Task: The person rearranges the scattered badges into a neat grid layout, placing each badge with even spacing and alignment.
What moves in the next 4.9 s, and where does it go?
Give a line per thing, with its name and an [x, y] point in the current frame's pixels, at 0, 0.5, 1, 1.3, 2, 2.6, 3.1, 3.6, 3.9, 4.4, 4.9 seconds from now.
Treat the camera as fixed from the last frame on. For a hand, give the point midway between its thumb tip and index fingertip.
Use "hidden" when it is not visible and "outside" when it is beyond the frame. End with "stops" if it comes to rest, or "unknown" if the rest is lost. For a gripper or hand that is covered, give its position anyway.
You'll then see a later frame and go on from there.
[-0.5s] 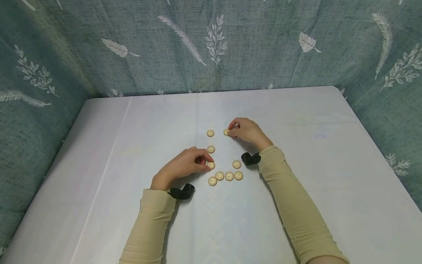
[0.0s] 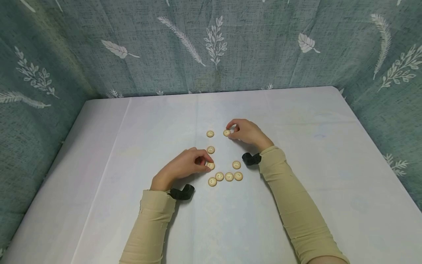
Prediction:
right hand: [222, 132] [222, 133] [222, 132] [222, 132] [221, 133] [224, 134] [229, 145] [228, 156] [229, 163] [230, 166] [231, 166]

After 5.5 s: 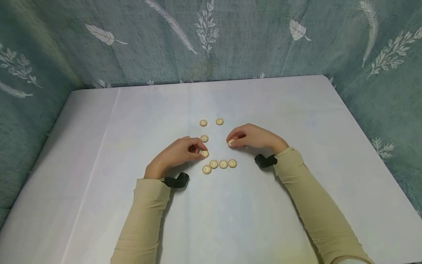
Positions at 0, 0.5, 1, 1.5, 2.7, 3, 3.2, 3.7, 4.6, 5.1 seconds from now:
round cream badge: [231, 143] [237, 134] [234, 136] [234, 132] [233, 130] [231, 131] [230, 132] [229, 133] [224, 137] [224, 137]
right hand: [224, 144] [229, 134] [228, 135] [227, 132] [227, 129] [225, 131] [224, 132] [223, 133] [220, 136] [219, 137]

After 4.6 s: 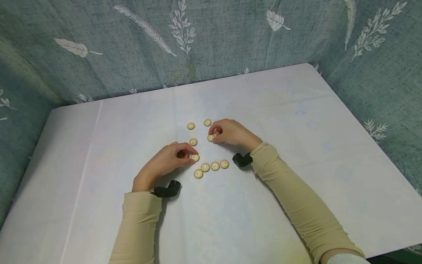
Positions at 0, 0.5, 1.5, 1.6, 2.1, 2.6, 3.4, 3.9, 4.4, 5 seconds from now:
right hand: [206, 138] [205, 138] [206, 138] [206, 138] [206, 139] [206, 137] [217, 131] [219, 140] [219, 148] [214, 163]

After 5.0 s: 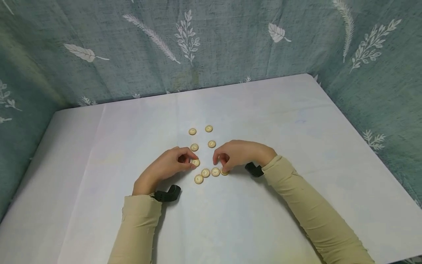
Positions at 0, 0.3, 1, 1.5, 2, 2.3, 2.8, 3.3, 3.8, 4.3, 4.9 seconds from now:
round cream badge: [224, 172] [224, 170] [223, 168] [224, 159] [223, 157] [224, 157] [221, 157] [217, 156] stops
right hand: [215, 168] [217, 171] [218, 169] [218, 162] [218, 158] [217, 158] [215, 158] stops

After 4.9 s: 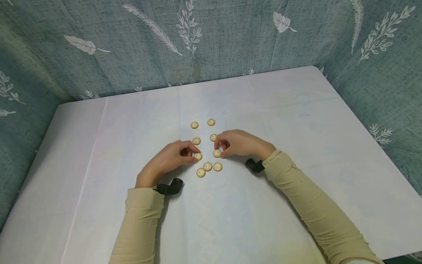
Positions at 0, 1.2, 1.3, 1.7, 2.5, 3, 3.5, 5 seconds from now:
right hand: [214, 153] [218, 145] [219, 146] [221, 149] [214, 158] [215, 166] [213, 168] [215, 172]

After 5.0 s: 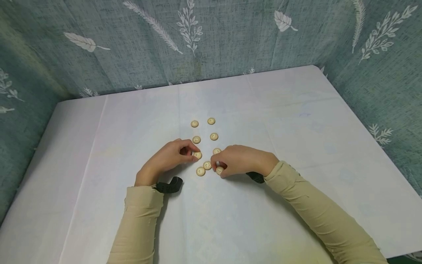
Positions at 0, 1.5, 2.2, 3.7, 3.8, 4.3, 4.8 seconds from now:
round cream badge: [220, 170] [229, 169] [234, 158] [230, 133] [230, 132] [229, 127] [229, 124]
right hand: [215, 171] [225, 171] [229, 160] [222, 133] [222, 132] [222, 127] [223, 125]

